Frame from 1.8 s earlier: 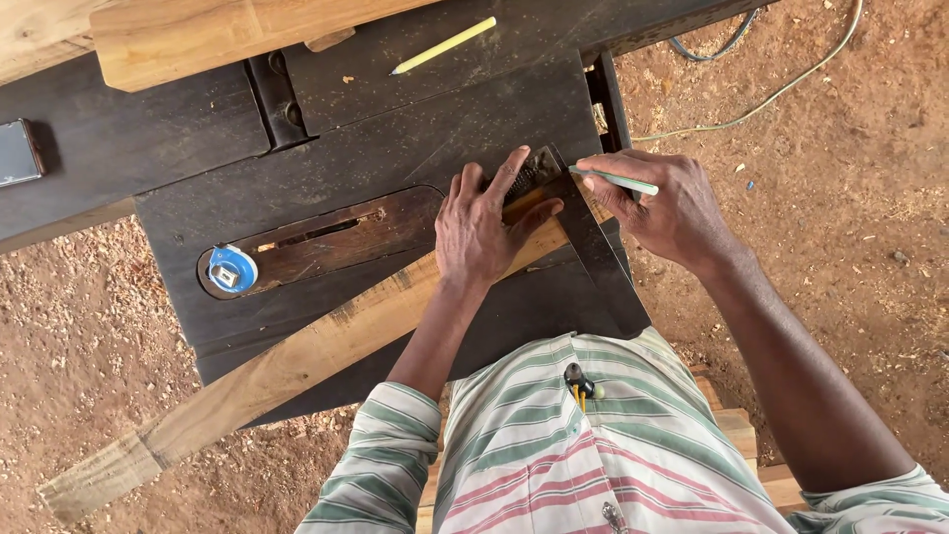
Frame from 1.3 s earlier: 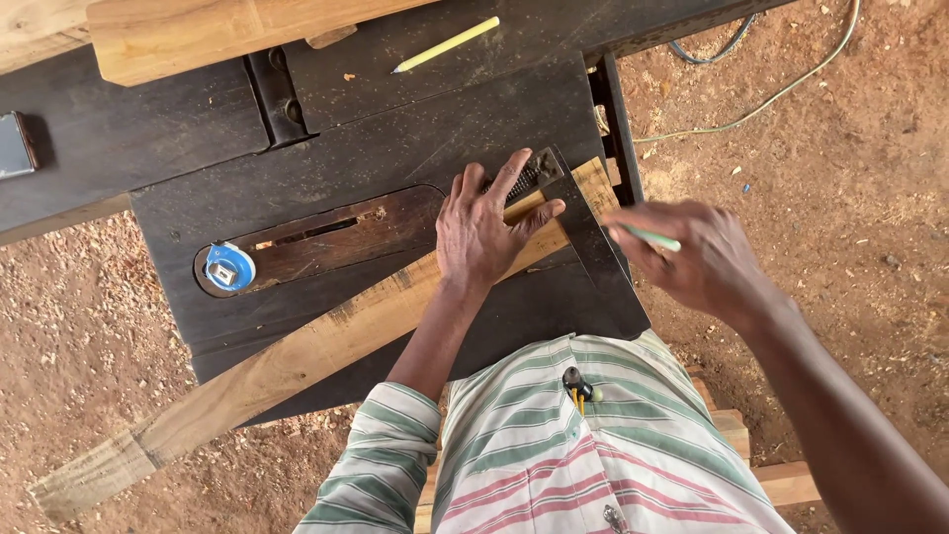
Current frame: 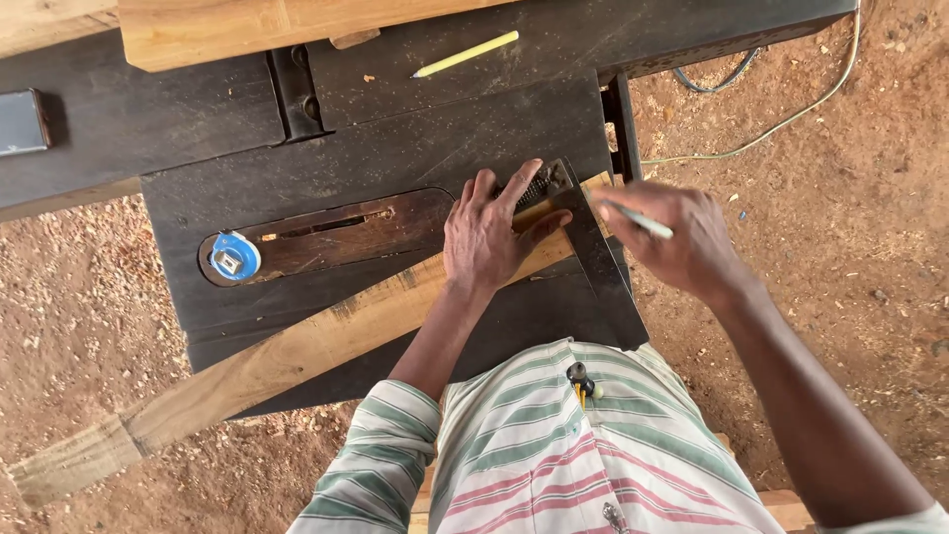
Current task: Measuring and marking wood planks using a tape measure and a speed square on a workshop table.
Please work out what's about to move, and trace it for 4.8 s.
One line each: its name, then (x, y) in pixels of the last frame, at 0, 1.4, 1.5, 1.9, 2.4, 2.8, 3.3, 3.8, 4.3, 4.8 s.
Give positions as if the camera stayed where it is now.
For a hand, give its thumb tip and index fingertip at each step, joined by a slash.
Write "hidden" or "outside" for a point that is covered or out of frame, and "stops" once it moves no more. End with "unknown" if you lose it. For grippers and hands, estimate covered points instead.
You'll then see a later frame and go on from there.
long wooden plank: (341, 331) (315, 315) (327, 315) (352, 323) (357, 322) (351, 324) (342, 326) (343, 321) (372, 319) (370, 322)
dark metal try square: (583, 223) (521, 204) (546, 205) (579, 218) (583, 213) (583, 212) (587, 214) (586, 213) (570, 221) (583, 222)
green pencil: (636, 218) (634, 149) (631, 140) (679, 139) (734, 173) (654, 176) (665, 195) (654, 171) (650, 190) (748, 192)
left hand: (571, 227)/(533, 161) (469, 200)/(437, 181) (508, 187)/(470, 176) (568, 209)/(519, 158) (568, 208)/(525, 148) (573, 209)/(530, 150) (575, 211)/(530, 153) (575, 211)/(532, 154) (555, 199)/(517, 164) (576, 227)/(530, 154)
right hand: (607, 214)/(600, 206) (585, 226)/(601, 167) (585, 219)/(603, 170) (626, 183)/(629, 132) (699, 152)/(684, 150) (625, 175)/(612, 165) (627, 198)/(614, 193) (631, 201)/(614, 169) (633, 188)/(623, 181) (715, 155)/(694, 144)

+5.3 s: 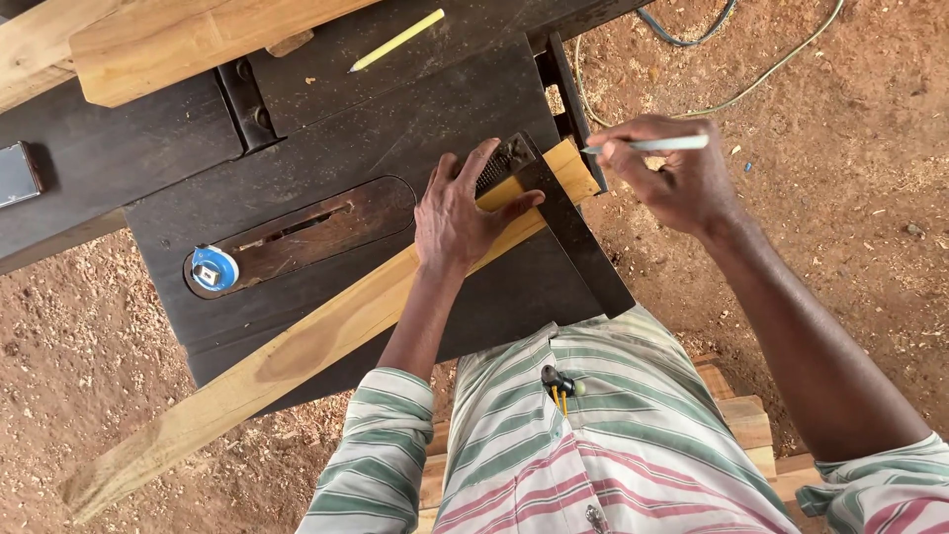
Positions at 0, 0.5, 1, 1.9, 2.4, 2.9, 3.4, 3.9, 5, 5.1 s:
long wooden plank: (344, 319) (345, 326) (339, 327) (334, 322) (330, 333) (309, 271) (305, 278) (314, 291) stops
dark metal try square: (553, 199) (555, 201) (552, 202) (554, 199) (437, 277) (394, 237) (523, 166) (554, 178) (562, 174) (562, 173)
green pencil: (648, 145) (596, 157) (585, 163) (610, 191) (585, 163) (644, 220) (596, 122) (713, 111) (613, 142) (631, 161)
left hand: (545, 205)/(490, 142) (546, 208)/(494, 143) (546, 207)/(493, 144) (546, 210)/(497, 145) (396, 269)/(361, 248) (349, 239)/(314, 226) (475, 150)/(445, 123) (545, 199)/(502, 101) (554, 204)/(512, 100) (553, 207)/(513, 101)
right hand: (609, 143)/(603, 139) (567, 165)/(564, 152) (556, 171)/(551, 157) (572, 196)/(567, 187) (561, 158)/(567, 157) (599, 256)/(607, 206) (565, 169)/(568, 116) (709, 95)/(690, 62) (589, 144)/(576, 133) (590, 153)/(580, 146)

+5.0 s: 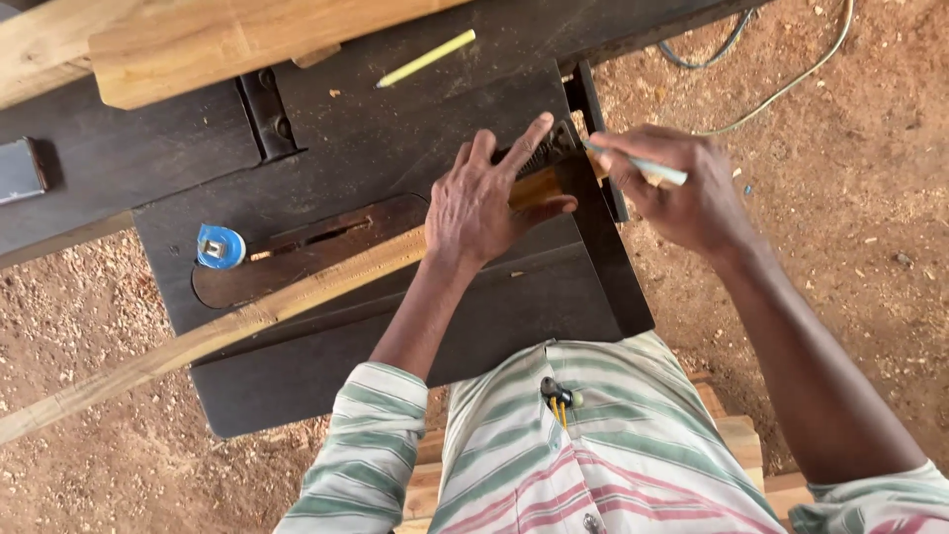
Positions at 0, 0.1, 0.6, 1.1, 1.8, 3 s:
long wooden plank: (323, 286) (317, 292) (315, 326) (392, 288) (432, 304) (371, 290)
dark metal try square: (584, 190) (584, 189) (573, 171) (309, 119) (266, 197) (266, 197)
green pencil: (638, 163) (653, 182) (659, 223) (390, 96) (549, 256) (697, 129)
blue tape measure: (220, 246) (220, 246) (220, 246) (220, 246) (209, 290) (267, 360)
left hand: (574, 219)/(541, 115) (573, 221)/(542, 116) (529, 265)/(447, 146) (447, 321)/(421, 261) (294, 280)/(249, 244) (305, 343)/(289, 339)
right hand: (615, 163)/(602, 151) (615, 172)/(604, 165) (609, 238)/(610, 183) (387, 141)/(360, 80) (539, 320)/(522, 242) (651, 137)/(658, 123)

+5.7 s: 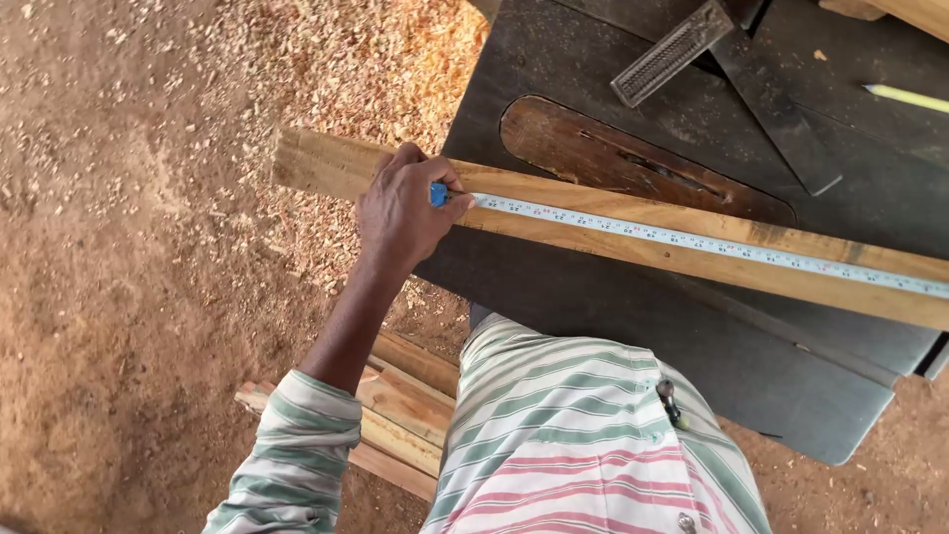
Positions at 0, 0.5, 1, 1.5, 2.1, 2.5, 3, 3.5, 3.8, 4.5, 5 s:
green pencil: hidden (675, 232) (596, 243) (594, 243) (592, 248) (687, 241) (757, 259) (749, 259) stops

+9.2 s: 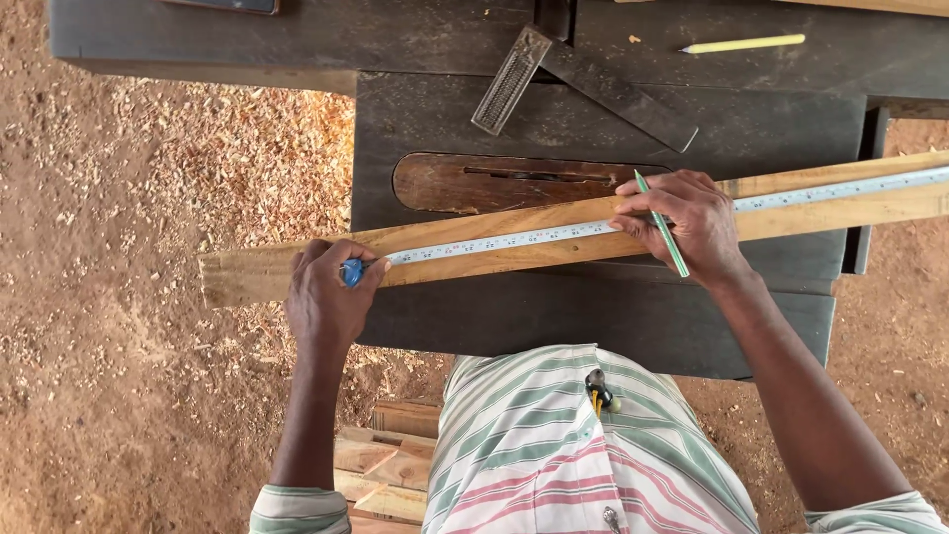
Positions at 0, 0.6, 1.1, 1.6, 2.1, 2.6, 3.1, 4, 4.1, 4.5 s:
green pencil: (661, 224) (674, 227) (666, 227) (659, 226) (670, 230) (688, 237) (687, 235) (768, 243) stops
blue tape measure: (350, 271) (363, 269) (348, 281) (343, 282) (344, 286) (345, 289) (341, 291) (513, 256) stops
left hand: (387, 268)/(367, 266) (390, 266)/(371, 258) (384, 278)/(364, 271) (383, 280)/(362, 274) (382, 282)/(363, 276) (383, 283)/(363, 280) (376, 290)/(360, 281) (543, 246)/(520, 247) stops
right hand: (612, 226)/(626, 212) (626, 224)/(639, 211) (619, 227)/(633, 214) (618, 232)/(629, 213) (637, 233)/(641, 206) (657, 230)/(651, 195) (649, 225)/(642, 219) (748, 207)/(755, 193) stops

